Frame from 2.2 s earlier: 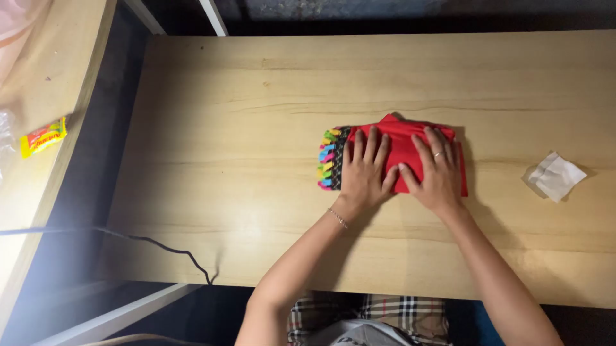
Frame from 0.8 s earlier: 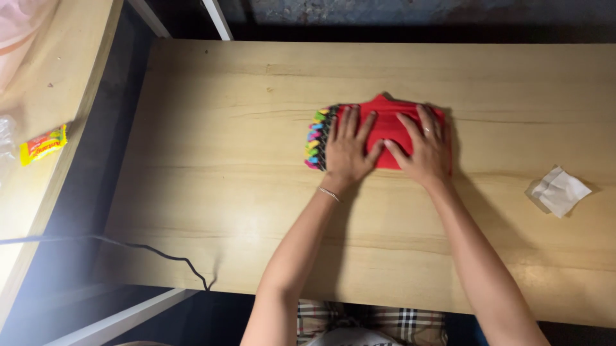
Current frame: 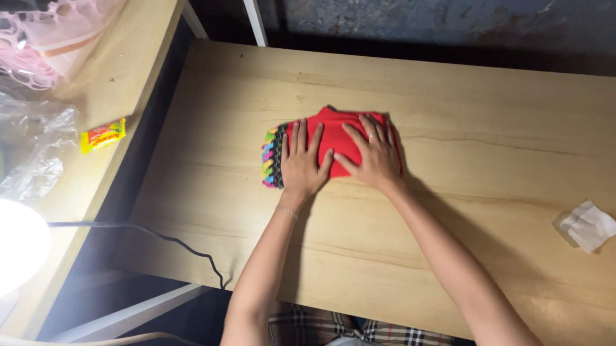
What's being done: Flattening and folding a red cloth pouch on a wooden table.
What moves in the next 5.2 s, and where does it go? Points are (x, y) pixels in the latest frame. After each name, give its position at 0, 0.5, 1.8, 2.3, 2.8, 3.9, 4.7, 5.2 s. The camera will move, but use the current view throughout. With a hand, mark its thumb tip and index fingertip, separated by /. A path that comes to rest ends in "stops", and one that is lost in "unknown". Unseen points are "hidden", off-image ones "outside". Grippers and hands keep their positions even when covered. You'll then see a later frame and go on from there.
red cloth pouch with colorful trim: (333, 147) (334, 161) (387, 184) (404, 136) (420, 186) (455, 186) (409, 139) (386, 181)
left hand: (331, 151)/(318, 124) (333, 165)/(321, 137) (390, 193)/(380, 158) (406, 143)/(396, 111) (425, 197)/(416, 158) (460, 199)/(454, 160) (407, 145)/(399, 113) (392, 193)/(381, 156)
right hand: (337, 158)/(347, 124) (340, 173)/(352, 138) (394, 199)/(426, 157) (414, 145)/(440, 110) (430, 200)/(460, 163) (467, 199)/(498, 165) (415, 143)/(440, 111) (399, 194)/(424, 157)

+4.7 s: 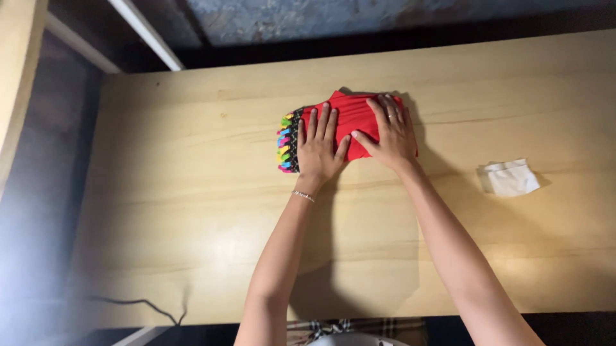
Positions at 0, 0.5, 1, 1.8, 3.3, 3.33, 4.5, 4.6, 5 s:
red cloth pouch with colorful trim: (348, 131) (332, 177) (265, 148) (325, 124) (347, 137) (344, 138) (366, 110) (337, 108) (251, 119)
left hand: (347, 137)/(333, 107) (340, 188)/(322, 154) (264, 154)/(246, 127) (329, 130)/(313, 101) (351, 143)/(338, 111) (349, 143)/(336, 111) (371, 118)/(356, 88) (341, 115)/(325, 85) (251, 124)/(230, 102)
right hand: (355, 134)/(372, 98) (348, 186)/(363, 146) (270, 153)/(284, 111) (338, 128)/(353, 90) (356, 144)/(381, 107) (354, 143)/(378, 106) (376, 113)/(398, 79) (346, 110)/(365, 75) (256, 121)/(265, 84)

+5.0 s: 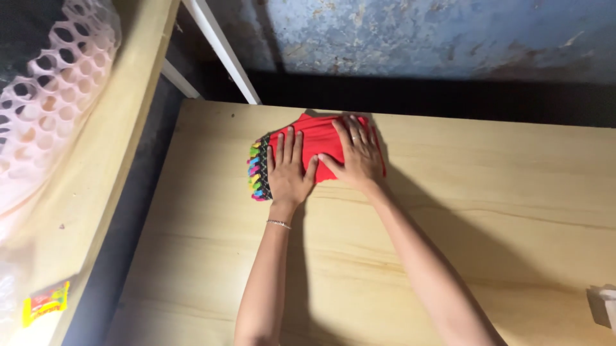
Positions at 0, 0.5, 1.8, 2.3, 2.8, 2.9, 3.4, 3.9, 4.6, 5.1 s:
red cloth pouch with colorful trim: (317, 152) (357, 195) (239, 135) (324, 125) (372, 154) (367, 165) (337, 193) (415, 192) (316, 221) (356, 240)
left hand: (315, 157)/(298, 131) (360, 201)/(343, 170) (243, 138)/(224, 117) (327, 129)/(310, 103) (380, 163)/(365, 132) (374, 176)/(357, 145) (345, 202)/(325, 171) (423, 206)/(408, 168) (321, 229)/(303, 198) (365, 252)/(344, 216)
right hand: (321, 156)/(338, 119) (366, 207)/(373, 170) (246, 136)/(253, 110) (333, 126)/(344, 103) (386, 160)/(401, 134) (382, 174)/(396, 146) (350, 200)/(360, 169) (429, 204)/(447, 175) (327, 227)/(338, 194) (371, 249)/(382, 217)

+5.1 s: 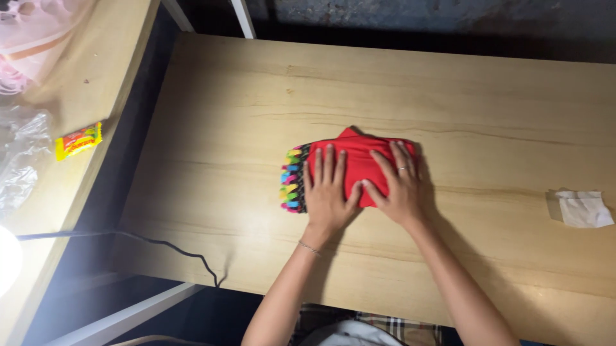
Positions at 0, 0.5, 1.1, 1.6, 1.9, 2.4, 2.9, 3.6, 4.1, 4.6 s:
red cloth pouch with colorful trim: (351, 173) (355, 139) (326, 189) (330, 125) (334, 124) (352, 185) (377, 126) (408, 192) (431, 140) (439, 200)
left hand: (360, 183)/(341, 150) (363, 149)/(347, 117) (335, 197)/(315, 170) (334, 129)/(318, 100) (338, 128)/(320, 98) (359, 190)/(342, 154) (382, 129)/(366, 97) (416, 200)/(400, 160) (437, 145)/(419, 110) (449, 209)/(435, 168)
right hand: (365, 182)/(376, 151) (369, 148)/(382, 119) (341, 204)/(353, 170) (346, 124)/(360, 92) (350, 127)/(365, 93) (370, 193)/(389, 157) (395, 128)/(412, 97) (427, 202)/(466, 166) (450, 145)/(485, 115) (459, 211)/(497, 179)

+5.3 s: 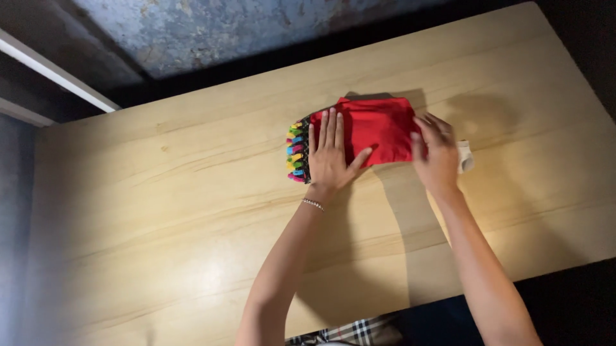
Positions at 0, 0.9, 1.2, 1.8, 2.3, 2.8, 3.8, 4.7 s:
red cloth pouch with colorful trim: (356, 136) (360, 133) (357, 137) (360, 139) (362, 152) (363, 119) (396, 130) (403, 187)
white tissue: (464, 156) (438, 115) (370, 134) (368, 140) (378, 154) (378, 115) (419, 127) (430, 189)
left hand: (369, 149)/(336, 112) (391, 131)/(381, 112) (354, 129)/(345, 104) (367, 138)/(353, 112) (376, 154)/(362, 124) (375, 118)/(358, 92) (411, 133)/(398, 102) (419, 194)/(408, 159)
right hand: (416, 135)/(418, 118) (442, 117)/(443, 108) (385, 136)/(378, 113) (377, 136)/(372, 112) (386, 154)/(387, 126) (386, 116)/(385, 90) (421, 128)/(425, 102) (429, 189)/(434, 161)

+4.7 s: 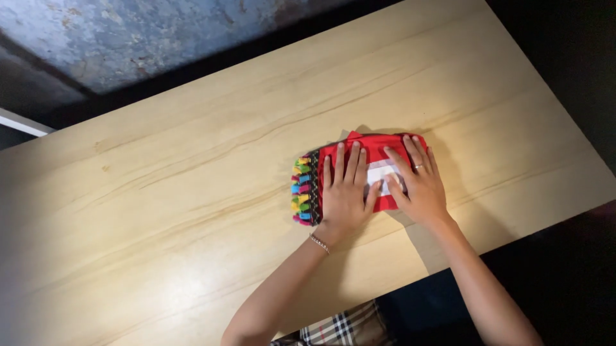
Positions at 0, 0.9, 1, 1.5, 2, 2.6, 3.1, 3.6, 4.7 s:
red cloth pouch with colorful trim: (363, 177) (364, 111) (368, 119) (384, 164) (374, 99) (375, 105) (389, 156) (373, 137) (398, 165)
white tissue: (382, 178) (382, 106) (386, 115) (403, 169) (392, 96) (393, 100) (407, 159) (389, 136) (415, 169)
left hand: (377, 183)/(362, 149) (380, 111)/(361, 83) (384, 120)/(366, 92) (399, 172)/(389, 137) (389, 100)/(375, 71) (390, 106)/(375, 76) (401, 164)/(393, 130) (385, 140)/(375, 108) (410, 173)/(404, 140)
right hand: (388, 176)/(389, 148) (387, 104)/(387, 78) (390, 113)/(392, 89) (409, 168)/(415, 141) (397, 95)/(401, 69) (397, 99)/(404, 73) (410, 159)/(420, 134) (393, 136)/(400, 111) (420, 168)/(433, 146)

